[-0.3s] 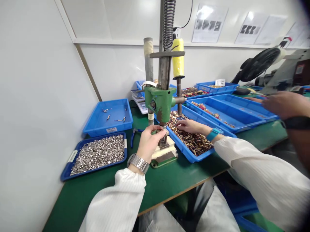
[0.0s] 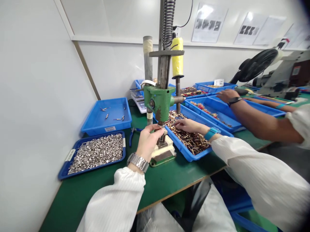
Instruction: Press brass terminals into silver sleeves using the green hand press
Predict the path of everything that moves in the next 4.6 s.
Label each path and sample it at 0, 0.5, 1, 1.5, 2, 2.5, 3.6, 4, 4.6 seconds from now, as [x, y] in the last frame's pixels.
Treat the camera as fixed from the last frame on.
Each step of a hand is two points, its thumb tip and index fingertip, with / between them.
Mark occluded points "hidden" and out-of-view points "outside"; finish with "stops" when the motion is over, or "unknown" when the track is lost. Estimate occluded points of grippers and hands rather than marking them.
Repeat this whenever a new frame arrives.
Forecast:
small silver sleeve: hidden hidden hidden hidden hidden hidden [148, 127] [149, 126] [157, 126]
left hand: [165, 130]/[163, 129] [167, 130]/[161, 129] [166, 129]/[161, 128] [158, 123]/[155, 122] [118, 137]/[118, 135] [114, 136]/[111, 139] [147, 127]/[150, 128] [147, 127]/[150, 126] [160, 125]/[160, 128]
right hand: [176, 127]/[174, 126] [176, 126]/[173, 126] [176, 126]/[174, 126] [174, 130]/[173, 126] [177, 119]/[179, 121] [181, 126]/[176, 125] [187, 119]/[185, 117] [162, 131]/[161, 135] [161, 134]/[159, 132]

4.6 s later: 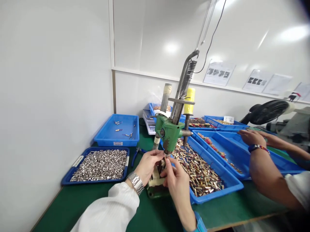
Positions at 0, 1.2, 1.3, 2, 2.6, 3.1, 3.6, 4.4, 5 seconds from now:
press lever with yellow grip: [189, 101] [201, 103] [203, 105] [190, 101] stops
small silver sleeve: hidden hidden hidden hidden hidden [130, 147] [149, 155] [156, 143] [155, 149]
left hand: [167, 153]/[167, 156] [166, 157]/[165, 158] [166, 157]/[165, 158] [130, 134]/[127, 130] [120, 153]/[120, 156] [130, 145]/[128, 147] [150, 155]/[149, 159] [157, 144]/[155, 144] [153, 150]/[156, 150]
right hand: [166, 163]/[164, 160] [214, 72]/[201, 80] [219, 72]/[204, 79] [185, 153]/[185, 158] [180, 162]/[176, 155] [184, 150]/[186, 155] [188, 160]/[182, 161] [190, 143]/[189, 142] [179, 155]/[178, 156]

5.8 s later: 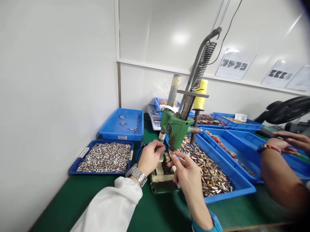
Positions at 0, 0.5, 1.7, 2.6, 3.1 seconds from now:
press lever with yellow grip: [201, 95] [201, 95] [211, 96] [199, 93] [199, 93]
small silver sleeve: [164, 148] [169, 151] [173, 155] [172, 153] [154, 128]
left hand: [164, 148]/[164, 149] [172, 150]/[171, 152] [171, 155]/[170, 155] [175, 154]/[171, 153] [158, 127]/[153, 128]
right hand: [172, 154]/[172, 156] [174, 166]/[169, 155] [230, 60]/[211, 73] [189, 157]/[186, 153] [190, 162]/[190, 160]

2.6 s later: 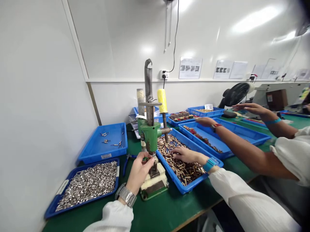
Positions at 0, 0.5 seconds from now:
small silver sleeve: [152, 157] [133, 138]
left hand: [155, 157]/[152, 157] [135, 137]/[132, 138]
right hand: [171, 155]/[170, 152] [174, 159]/[174, 157]

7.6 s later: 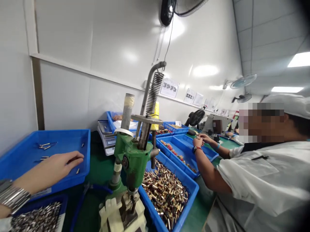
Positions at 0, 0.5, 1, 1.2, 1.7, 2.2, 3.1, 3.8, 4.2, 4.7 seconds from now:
small silver sleeve: hidden hidden hidden hidden hidden [99, 184] [110, 192] [125, 192] [128, 196] [128, 195]
small brass terminal: hidden hidden hidden hidden hidden hidden [147, 192] [132, 198] [133, 196] [134, 196]

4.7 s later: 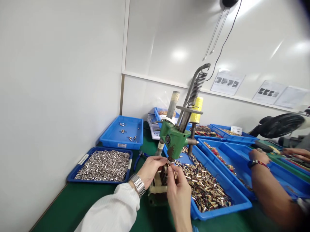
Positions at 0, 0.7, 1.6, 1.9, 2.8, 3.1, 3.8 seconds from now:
press lever with yellow grip: [197, 110] [197, 110] [205, 110] [212, 112] [198, 109] stops
small silver sleeve: [167, 161] [170, 162] [171, 165] stops
left hand: [170, 160]/[171, 163] [173, 164]/[172, 164] stops

